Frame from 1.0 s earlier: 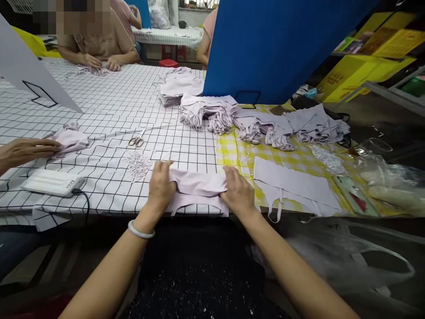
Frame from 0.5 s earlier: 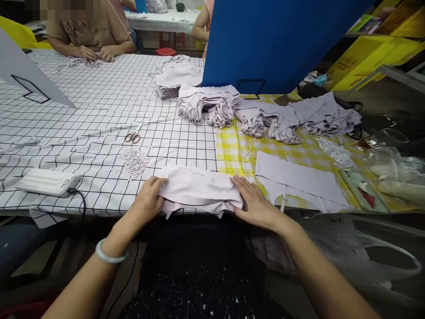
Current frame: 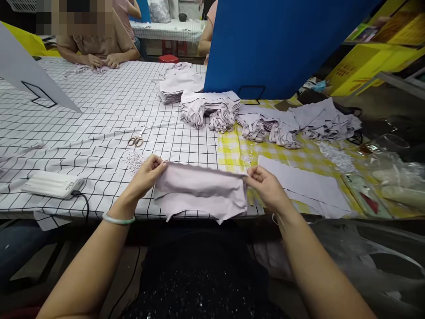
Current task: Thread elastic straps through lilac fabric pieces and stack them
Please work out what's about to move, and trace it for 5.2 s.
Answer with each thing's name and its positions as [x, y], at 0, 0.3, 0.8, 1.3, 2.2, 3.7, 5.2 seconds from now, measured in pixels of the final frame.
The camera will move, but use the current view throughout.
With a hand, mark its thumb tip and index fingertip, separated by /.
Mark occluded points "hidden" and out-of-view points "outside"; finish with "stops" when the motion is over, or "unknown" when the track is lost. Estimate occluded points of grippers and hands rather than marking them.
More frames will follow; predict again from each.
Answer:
lilac fabric piece with straps: [201, 190] [199, 182] [200, 183] [202, 181] [202, 184] [203, 181] [196, 174]
left hand: [170, 163]/[164, 165] [168, 165]/[168, 154] [164, 184]/[166, 185] [212, 198]/[222, 195] [234, 211]/[239, 208] [246, 230]/[242, 238] [215, 184]/[219, 186]
right hand: [240, 175]/[246, 176] [240, 164]/[243, 156] [242, 181]/[236, 179] [221, 227]/[222, 218] [295, 255]/[277, 239] [269, 236]/[263, 231] [223, 183]/[222, 188]

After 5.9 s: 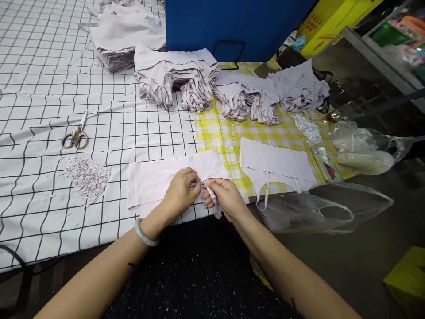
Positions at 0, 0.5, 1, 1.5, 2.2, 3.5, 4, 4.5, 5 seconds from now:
lilac fabric piece with straps: [171, 176] [172, 176] [172, 177] [176, 180] [180, 180] [177, 196] stops
left hand: [197, 183]/[199, 188] [197, 182]/[199, 186] [196, 183]/[201, 186] [212, 184]/[215, 166] [214, 183]/[216, 164] [154, 261]/[151, 262] [164, 272]/[161, 281] [162, 245]/[165, 246] [160, 245]/[161, 254]
right hand: [205, 181]/[203, 187] [204, 179]/[203, 186] [204, 183]/[203, 191] [225, 241]/[222, 233] [229, 240]/[224, 232] [170, 229]/[160, 234] [170, 237]/[156, 241] [168, 247]/[158, 255] [166, 248]/[158, 257]

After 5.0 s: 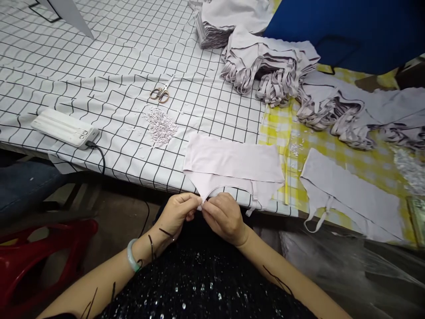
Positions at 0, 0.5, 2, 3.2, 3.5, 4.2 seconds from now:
lilac fabric piece with straps: [232, 167] [234, 167] [238, 167] [235, 157] [236, 157] [228, 161]
left hand: [205, 199]/[199, 209] [205, 199]/[203, 208] [213, 199]/[208, 203] [210, 164]/[212, 168] [210, 164]/[213, 168] [196, 143]/[197, 138]
right hand: [205, 206]/[199, 208] [204, 221]/[196, 222] [212, 203]/[206, 207] [220, 169]/[216, 171] [220, 169]/[216, 172] [270, 171]/[263, 175]

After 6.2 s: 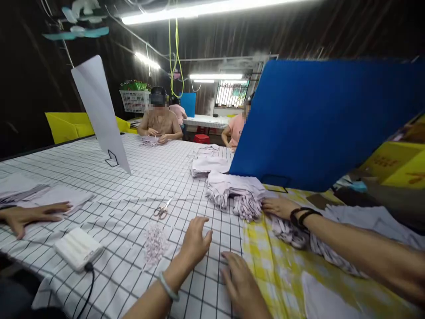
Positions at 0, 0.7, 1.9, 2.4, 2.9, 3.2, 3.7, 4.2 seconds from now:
thick stack of lilac fabric pieces: [211, 165] [210, 163] [191, 171] [202, 194] outside [233, 299] [236, 292] [239, 295]
left hand: [208, 231]/[211, 221] [201, 160]/[198, 165] [192, 185]/[191, 183] unknown
right hand: [227, 270]/[222, 257] [192, 218]/[187, 210] unknown

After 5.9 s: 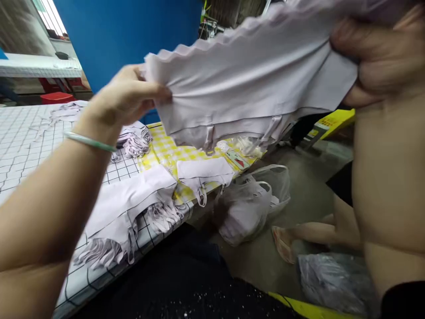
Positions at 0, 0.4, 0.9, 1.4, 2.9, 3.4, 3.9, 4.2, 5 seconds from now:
small bundle of lilac fabric pieces: [256, 84] [227, 169] [208, 173] stops
left hand: [175, 95]/[180, 79] [191, 161]/[185, 159] [186, 167]/[183, 163] [204, 172]/[196, 163] [101, 206]/[79, 200] [97, 212]/[95, 205] [96, 205]/[88, 208] [100, 208]/[87, 210] [102, 208]/[94, 201]
right hand: [327, 32]/[314, 26] [250, 151]/[249, 148] [223, 158]/[223, 158] [216, 162]/[215, 157] [158, 179]/[161, 176] [161, 181]/[161, 178] [159, 178]/[166, 169] [158, 180]/[167, 174] [157, 180]/[164, 168]

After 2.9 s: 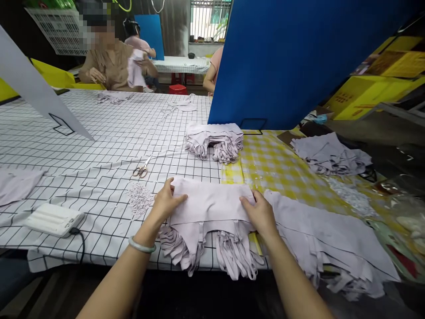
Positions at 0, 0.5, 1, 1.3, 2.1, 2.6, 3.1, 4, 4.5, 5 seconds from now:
thick stack of lilac fabric pieces: [211, 217] [210, 215] [211, 215] [210, 214] [211, 215] [207, 206] [205, 206] [206, 207] [201, 207] [305, 213]
left hand: [185, 195]/[172, 178] [182, 198]/[182, 191] [181, 190]/[176, 188] [183, 194]/[175, 190] [186, 197]/[182, 187] [183, 184]/[179, 170] [182, 187]/[170, 183] [185, 190]/[175, 190] [189, 180]/[182, 169] [224, 165]/[214, 99]
right hand: [240, 196]/[243, 194] [243, 201]/[246, 198] [241, 196]/[250, 188] [239, 196]/[248, 192] [239, 197]/[248, 185] [237, 196]/[247, 184] [229, 196]/[238, 195] [230, 193]/[235, 191] [230, 190]/[236, 185] outside

